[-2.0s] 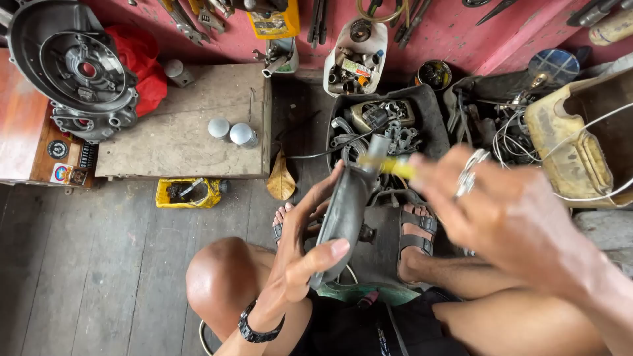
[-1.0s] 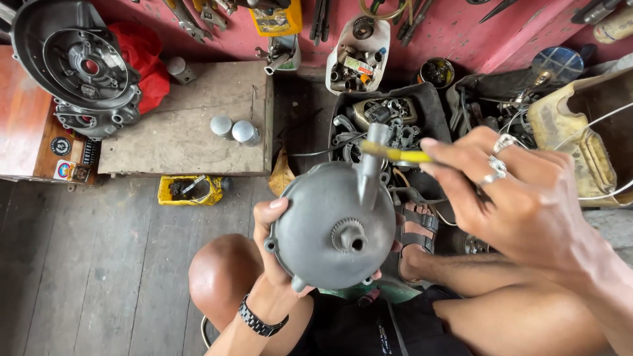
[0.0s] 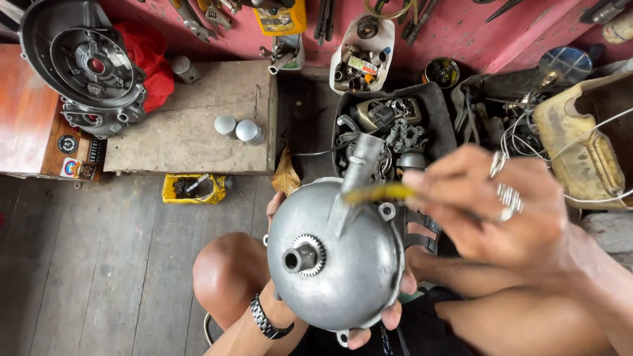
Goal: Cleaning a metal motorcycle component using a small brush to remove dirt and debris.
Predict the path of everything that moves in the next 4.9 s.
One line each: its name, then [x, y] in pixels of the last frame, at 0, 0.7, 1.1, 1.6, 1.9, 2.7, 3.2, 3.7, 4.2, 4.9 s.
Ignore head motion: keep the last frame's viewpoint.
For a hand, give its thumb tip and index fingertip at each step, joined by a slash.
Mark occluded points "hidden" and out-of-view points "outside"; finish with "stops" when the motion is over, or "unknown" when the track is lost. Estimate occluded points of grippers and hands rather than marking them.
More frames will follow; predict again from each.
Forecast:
round gray metal engine cover: [334, 253] [327, 255] [324, 263] [318, 258] [323, 250] [341, 227] [330, 217] [331, 213] [329, 210] [338, 215]
small yellow-handled brush: [392, 191] [395, 159] [377, 201] [393, 155] [415, 122] [410, 158] [411, 157] [401, 161] [391, 175] [396, 178]
left hand: [302, 230]/[361, 189] [296, 243]/[361, 200] [290, 247]/[360, 200] [285, 255]/[359, 208] [288, 244]/[364, 197] [342, 268]/[337, 164] [374, 252]/[325, 168] [364, 241]/[338, 171] [364, 238]/[337, 170] [368, 244]/[354, 178]
right hand: [412, 202]/[410, 184] [421, 161]/[421, 165] [399, 203]/[396, 197] [417, 152]/[414, 161] [422, 138]/[428, 132] [432, 166]/[431, 175] [421, 170]/[433, 156] [413, 180]/[420, 171] [404, 191]/[409, 180] [412, 193]/[410, 175]

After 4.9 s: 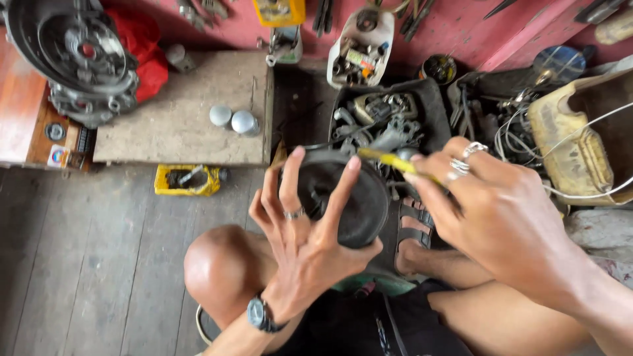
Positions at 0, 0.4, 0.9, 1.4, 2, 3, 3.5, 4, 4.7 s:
round gray metal engine cover: [338, 200] [334, 217] [327, 260] [317, 259] [328, 251] [353, 245] [347, 234] [355, 239] [344, 187]
small yellow-handled brush: [399, 163] [435, 119] [385, 172] [391, 143] [413, 155] [390, 188] [405, 176] [432, 200] [435, 137]
left hand: [368, 231]/[356, 162] [302, 233]/[353, 171] [277, 233]/[408, 247] [272, 233]/[396, 231] [290, 227]/[394, 213] [300, 217]/[379, 189] [300, 213]/[368, 182] [311, 281]/[298, 254] [388, 235]/[352, 130]
right hand: [414, 178]/[413, 161] [443, 134]/[445, 124] [403, 173]/[403, 168] [414, 143]/[414, 155] [434, 157]/[449, 170] [415, 200]/[416, 180] [435, 165]/[442, 156] [456, 208]/[445, 187] [451, 153]/[455, 137]

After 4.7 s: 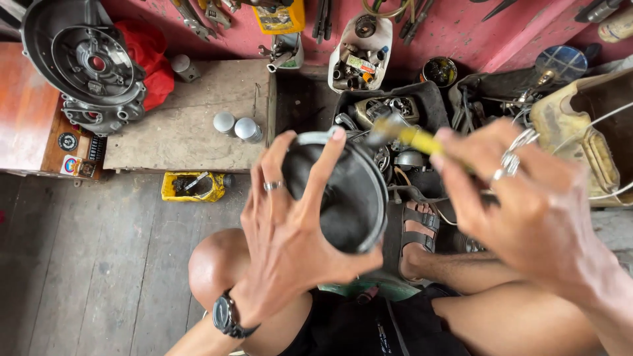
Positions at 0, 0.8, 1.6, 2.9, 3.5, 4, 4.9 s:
round gray metal engine cover: [334, 193] [324, 174] [319, 181] [321, 182] [319, 183] [322, 188] [325, 189]
small yellow-handled brush: [421, 141] [444, 99] [402, 143] [391, 154] [427, 105] [450, 100] outside
left hand: [380, 239]/[338, 137] [362, 207]/[326, 125] [352, 215]/[324, 132] [357, 207]/[323, 134] [359, 210]/[321, 137] [367, 215]/[321, 139] [369, 234]/[315, 135]
right hand: [438, 156]/[440, 141] [442, 121]/[444, 109] [413, 151]/[426, 151] [409, 167]/[419, 169] [421, 139]/[434, 148] [444, 123]/[457, 132] outside/[562, 12]

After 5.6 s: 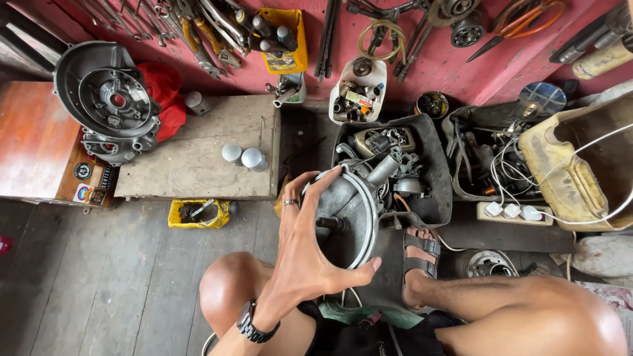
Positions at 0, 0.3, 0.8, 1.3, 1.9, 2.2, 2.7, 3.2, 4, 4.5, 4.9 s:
round gray metal engine cover: [339, 218] [334, 217] [336, 213] [331, 216] [331, 216] [335, 216] [335, 216] [331, 223] [331, 230] stops
small yellow-handled brush: [468, 99] [447, 130] [414, 180] [415, 150] [392, 188] [405, 167] [410, 159] [404, 159] [409, 156] [404, 169] [381, 208]
left hand: [374, 264]/[340, 170] [358, 257]/[330, 169] [358, 247]/[327, 161] [349, 247]/[329, 165] [338, 244]/[332, 164] [342, 249]/[335, 165] [336, 246]/[336, 166] [320, 244]/[334, 191] [310, 247]/[322, 210] [289, 219]/[333, 190] [288, 215]/[341, 185]
right hand: [444, 355]/[434, 342] [440, 225]/[436, 219] [427, 195]/[424, 180] [430, 169]/[430, 159] [406, 197]/[411, 191] [416, 185]/[424, 186] [419, 178]/[427, 177] [416, 178]/[429, 175] [419, 180]/[433, 174] [419, 184]/[431, 181] [407, 205]/[418, 202]

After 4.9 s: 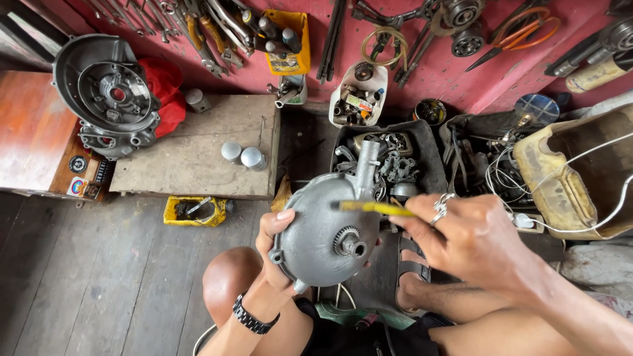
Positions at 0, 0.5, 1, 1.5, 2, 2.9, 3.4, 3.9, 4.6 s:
small yellow-handled brush: [380, 208] [415, 184] [419, 181] [408, 197] [385, 214] [381, 217] [381, 216] [376, 220] [367, 216]
left hand: [290, 211]/[341, 183] [279, 215]/[347, 190] [275, 216]/[359, 203] [280, 208]/[358, 196] [277, 200]/[351, 189] [285, 211]/[344, 188] [284, 208]/[336, 187] [273, 202]/[333, 182] [277, 202]/[330, 181]
right hand: [405, 205]/[416, 202] [420, 203]/[431, 204] [435, 196]/[444, 192] [426, 209]/[436, 203] [409, 217]/[424, 213] [404, 221]/[417, 216] [402, 220]/[412, 212] [399, 223]/[405, 211] [390, 216]/[400, 209]

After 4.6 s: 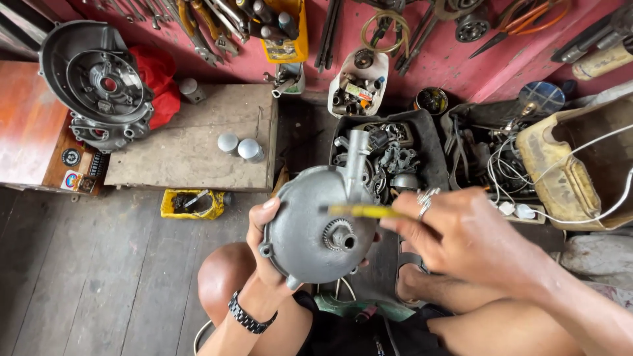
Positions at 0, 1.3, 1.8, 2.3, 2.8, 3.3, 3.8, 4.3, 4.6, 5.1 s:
round gray metal engine cover: [321, 224] [319, 217] [311, 212] [309, 209] [306, 206] [326, 216] [322, 213] [311, 208] [309, 204] [297, 208]
small yellow-handled brush: [370, 211] [391, 182] [388, 190] [375, 214] [377, 224] [379, 230] [378, 241] [407, 184] [393, 196] [364, 233]
left hand: [276, 197]/[331, 175] [269, 188]/[319, 170] [255, 187]/[302, 171] [253, 195]/[309, 172] [248, 183]/[323, 159] [274, 189]/[333, 174] [271, 189]/[332, 166] [260, 191]/[299, 175] [259, 204]/[294, 174] [274, 257]/[265, 248]
right hand: [394, 211]/[404, 204] [399, 214]/[403, 201] [402, 220]/[410, 208] [394, 232]/[405, 219] [400, 245]/[404, 231] [402, 257]/[402, 235] [391, 279]/[409, 228] [428, 203]/[429, 197] [409, 218]/[417, 208] [387, 252]/[399, 240]

